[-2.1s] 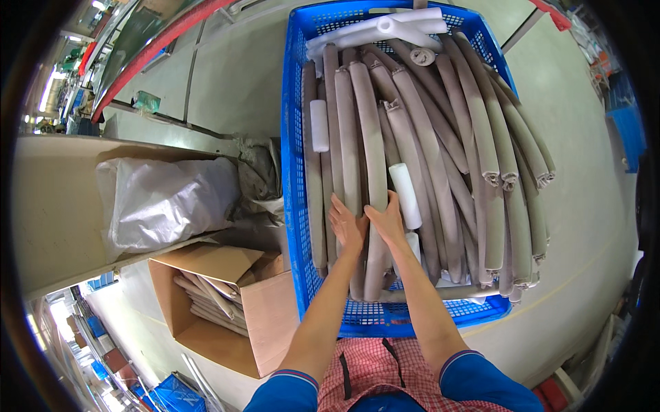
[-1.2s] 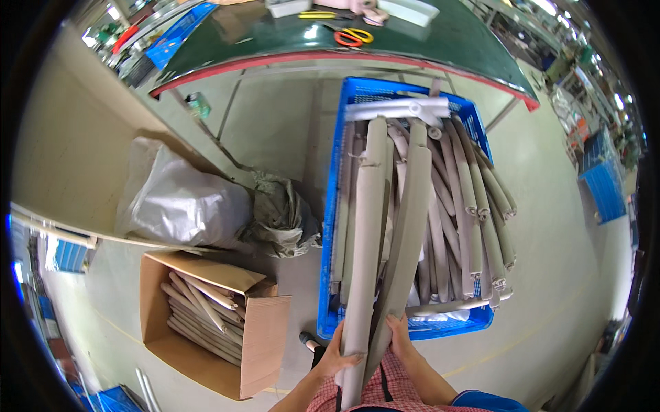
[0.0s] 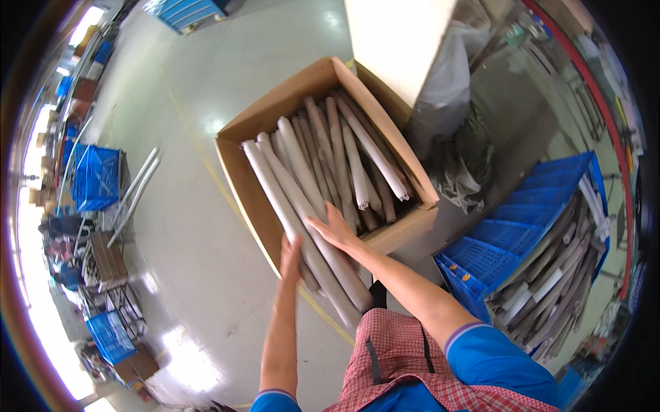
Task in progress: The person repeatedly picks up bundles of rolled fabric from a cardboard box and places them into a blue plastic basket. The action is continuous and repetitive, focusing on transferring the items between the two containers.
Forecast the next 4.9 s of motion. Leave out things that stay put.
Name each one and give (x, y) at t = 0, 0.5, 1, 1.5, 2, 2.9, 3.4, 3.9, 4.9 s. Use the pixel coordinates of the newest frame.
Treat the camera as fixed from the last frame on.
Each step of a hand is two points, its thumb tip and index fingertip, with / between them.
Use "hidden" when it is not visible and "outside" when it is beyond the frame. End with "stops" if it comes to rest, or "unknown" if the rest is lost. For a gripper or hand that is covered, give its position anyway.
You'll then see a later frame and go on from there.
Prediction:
bundle of grey fabric rolls: (304, 221) (296, 206) (296, 206) (296, 206) (296, 206) (296, 206) hidden hidden hidden
bundle of grey fabric rolls: (580, 270) (580, 270) (580, 270) (566, 280) (566, 282) (341, 252) (318, 210) (310, 223) (310, 223)
bundle of grey fabric rolls: (584, 288) (584, 288) (584, 288) (584, 288) (584, 288) (584, 288) (584, 288) (584, 288) (574, 275)
left hand: (302, 235)/(297, 233) (412, 281)/(409, 279) (571, 264)/(562, 261) (552, 291)/(543, 283) (544, 318)/(538, 307) (371, 314)/(365, 301) (335, 266)/(326, 258) (324, 258)/(328, 262) (568, 292)/(562, 291)
right hand: (314, 221)/(334, 201) (485, 298)/(485, 295) (577, 279)/(576, 282) (558, 302)/(559, 300) (545, 320)/(545, 312) (392, 310)/(395, 287) (365, 294)/(364, 281) (501, 338)/(499, 335) (574, 295)/(569, 292)

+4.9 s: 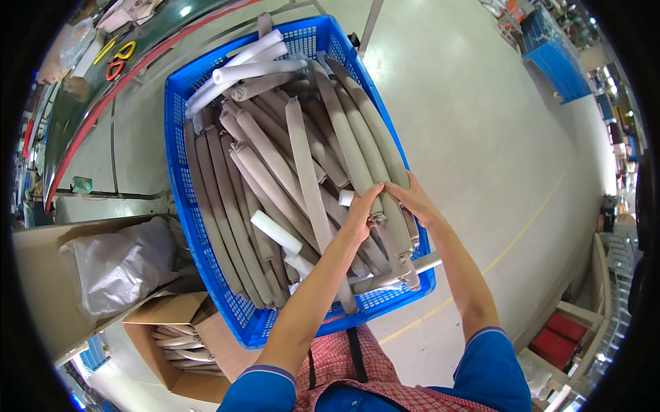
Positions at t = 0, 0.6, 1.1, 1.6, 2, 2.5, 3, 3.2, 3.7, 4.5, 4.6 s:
bundle of grey fabric rolls: (369, 154) (239, 255) (204, 376) (193, 360) (193, 360) (193, 360) (193, 360) (193, 360) (193, 360) hidden hidden
bundle of grey fabric rolls: (289, 185) (289, 185) (289, 185) (289, 185) (289, 185) (293, 181) (262, 153) (214, 104) (208, 355) (185, 355) (185, 355)
left hand: (378, 191)/(378, 192) (283, 402)/(270, 373) (221, 403)/(224, 396) (209, 385)/(209, 381) (277, 278)/(285, 267) (312, 224)/(290, 220) (278, 244)/(245, 205) (199, 273)/(139, 209) (191, 385)/(199, 374) (242, 348)/(253, 341) (262, 313)/(270, 304)
right hand: (391, 185)/(397, 174) (301, 394)/(305, 367) (217, 403)/(213, 390) (256, 387)/(256, 382) (349, 242)/(355, 233) (315, 233)/(321, 214) (300, 237)/(305, 213) (239, 237)/(236, 213) (189, 388)/(192, 373) (276, 327)/(278, 320) (344, 264)/(347, 254)

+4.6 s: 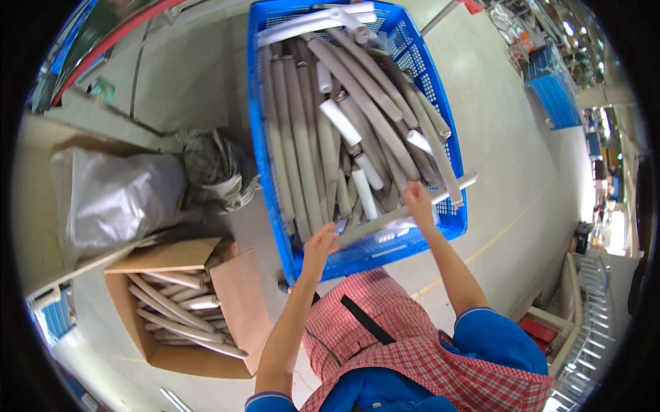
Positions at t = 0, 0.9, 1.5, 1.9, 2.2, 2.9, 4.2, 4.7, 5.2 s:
bundle of grey fabric rolls: (295, 144) (300, 142) (301, 154) (286, 207) (197, 348) (158, 361) (183, 303) stops
bundle of grey fabric rolls: hidden hidden hidden hidden hidden hidden (295, 141) (310, 150) (390, 162)
left hand: (329, 231)/(331, 226) (307, 163)/(287, 161) (313, 208)/(296, 197) (321, 323)/(298, 298) (273, 375)/(261, 362) (184, 367)/(184, 354) (289, 178)/(275, 177) (320, 197)/(307, 190) (373, 222)/(365, 210)
right hand: (405, 192)/(405, 186) (318, 174)/(321, 163) (333, 209)/(328, 192) (335, 343)/(328, 302) (282, 382)/(275, 358) (186, 369)/(181, 344) (310, 172)/(316, 165) (322, 178)/(317, 179) (395, 202)/(390, 201)

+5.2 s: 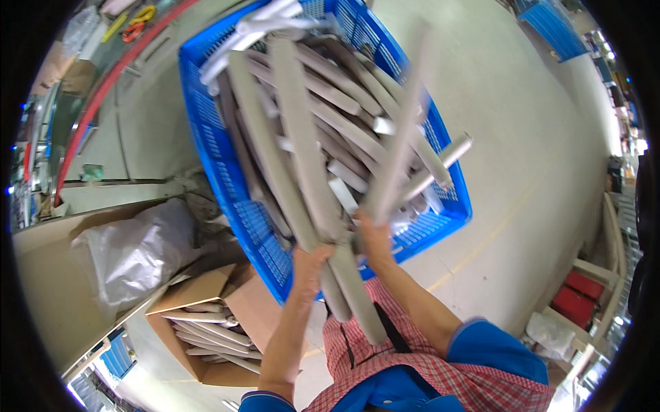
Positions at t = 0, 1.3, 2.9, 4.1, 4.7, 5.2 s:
bundle of grey fabric rolls: (325, 185) (220, 353) (208, 329) stops
bundle of grey fabric rolls: (330, 98) hidden (312, 80) (351, 117) (317, 179) (203, 368)
left hand: (330, 249)/(326, 234) (237, 377)/(236, 372) (244, 309)/(248, 299) (362, 148)/(351, 147) (311, 211)/(317, 199) (235, 384)/(240, 370)
right hand: (359, 216)/(359, 213) (198, 366)/(202, 350) (340, 96)/(344, 80) (372, 138)/(370, 133) (352, 214)/(354, 198) (237, 382)/(226, 354)

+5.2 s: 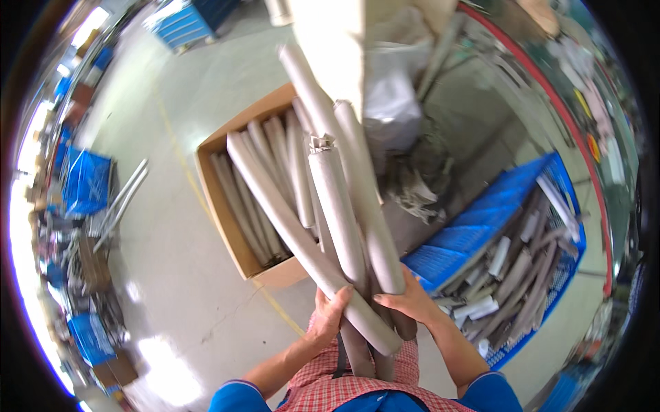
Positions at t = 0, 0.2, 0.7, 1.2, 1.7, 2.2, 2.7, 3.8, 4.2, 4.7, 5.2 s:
bundle of grey fabric rolls: (340, 232) (289, 222) (281, 208) (279, 205) (266, 198) (270, 193) stops
bundle of grey fabric rolls: hidden hidden hidden hidden (519, 280) (519, 280) (508, 281) (513, 287) (526, 297) (538, 270) (492, 227)
left hand: (348, 288)/(338, 274) (271, 232)/(277, 228) (269, 235)/(251, 227) (267, 223)/(264, 217) (262, 253)/(246, 242) (471, 270)/(471, 267) (500, 303)/(492, 293) (517, 292)/(514, 281) (524, 310)/(530, 281) (551, 282)/(553, 270) (502, 221)/(484, 201)
right hand: (375, 297)/(384, 264) (301, 232)/(306, 223) (311, 225)/(326, 209) (298, 227)/(306, 205) (292, 260)/(293, 252) (535, 299)/(541, 301) (514, 296)/(520, 291) (512, 302)/(508, 298) (525, 308)/(521, 304) (526, 320)/(526, 317) (510, 281)/(509, 263)

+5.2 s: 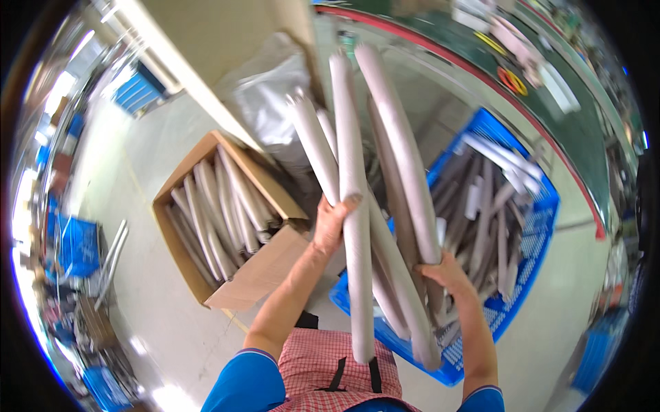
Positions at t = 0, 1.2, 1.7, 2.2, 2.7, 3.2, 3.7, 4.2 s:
bundle of grey fabric rolls: (376, 211) (218, 221) stops
bundle of grey fabric rolls: hidden hidden (489, 241) (474, 264) (467, 262) (495, 229) (459, 287) (316, 259)
left hand: (356, 199)/(351, 186) (224, 232)/(212, 237) (463, 235)/(459, 236) (455, 290)/(451, 282) (454, 286)/(451, 284) (492, 244)/(489, 244) (445, 315)/(436, 315) (281, 349)/(291, 330)
right hand: (418, 269)/(420, 249) (266, 278)/(267, 269) (514, 261)/(522, 266) (458, 313)/(464, 309) (464, 297)/(462, 293) (504, 243)/(500, 249) (472, 319)/(461, 316) (348, 341)/(361, 309)

